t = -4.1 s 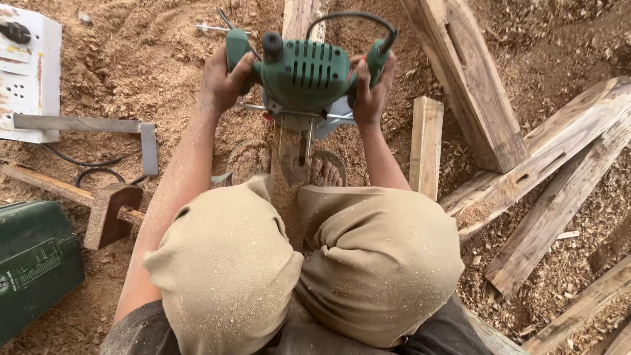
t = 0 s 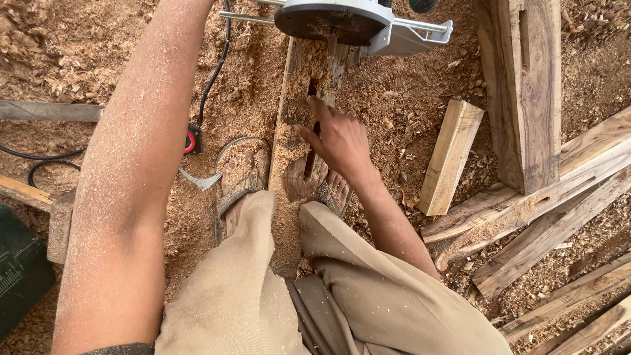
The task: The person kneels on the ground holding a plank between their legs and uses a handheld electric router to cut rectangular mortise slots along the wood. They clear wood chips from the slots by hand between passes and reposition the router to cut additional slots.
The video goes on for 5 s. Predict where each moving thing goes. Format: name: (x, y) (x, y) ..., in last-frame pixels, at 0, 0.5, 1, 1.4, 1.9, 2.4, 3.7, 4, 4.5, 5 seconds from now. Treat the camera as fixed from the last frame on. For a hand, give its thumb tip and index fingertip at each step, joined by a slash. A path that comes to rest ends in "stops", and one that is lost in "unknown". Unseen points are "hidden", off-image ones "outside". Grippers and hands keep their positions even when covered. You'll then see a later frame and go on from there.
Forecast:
green Bosch electric router: hidden hidden (337, 47) (335, 78) (340, 75) (337, 79) (340, 82) (341, 81) (336, 85) (334, 98)
right hand: (300, 130)/(317, 102) (488, 21)/(467, 8) (429, 11)/outside (418, 88)/(468, 37) (421, 84)/(466, 37) (422, 66)/(449, 35) (426, 51)/(458, 28) (424, 56)/(458, 31) (422, 66)/(431, 45) (414, 82)/(421, 61)

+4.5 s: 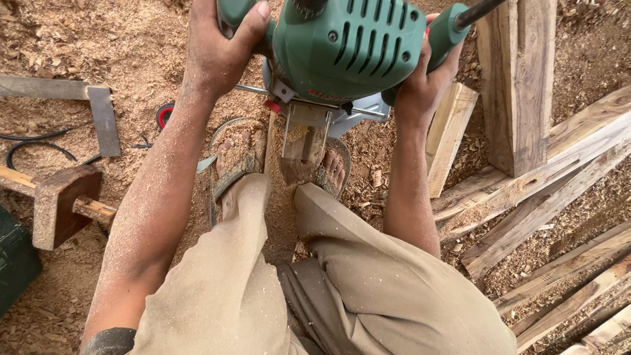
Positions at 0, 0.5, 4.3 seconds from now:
green Bosch electric router: (335, 59) (333, 73) (279, 13)
left hand: (264, 14)/outside (259, 30)/(245, 12) unknown
right hand: (423, 40)/(432, 20) (415, 56)/(422, 36) outside

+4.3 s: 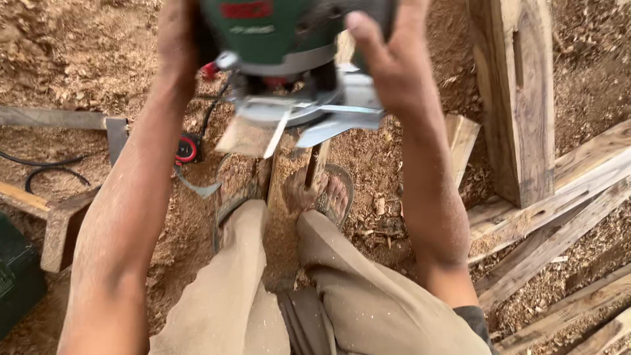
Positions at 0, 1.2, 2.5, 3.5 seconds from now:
green Bosch electric router: (286, 54) (178, 63) (177, 64) (177, 91)
right hand: (356, 25)/outside (322, 149)/(322, 135) (309, 119)/(326, 114) (259, 114)/(291, 70)

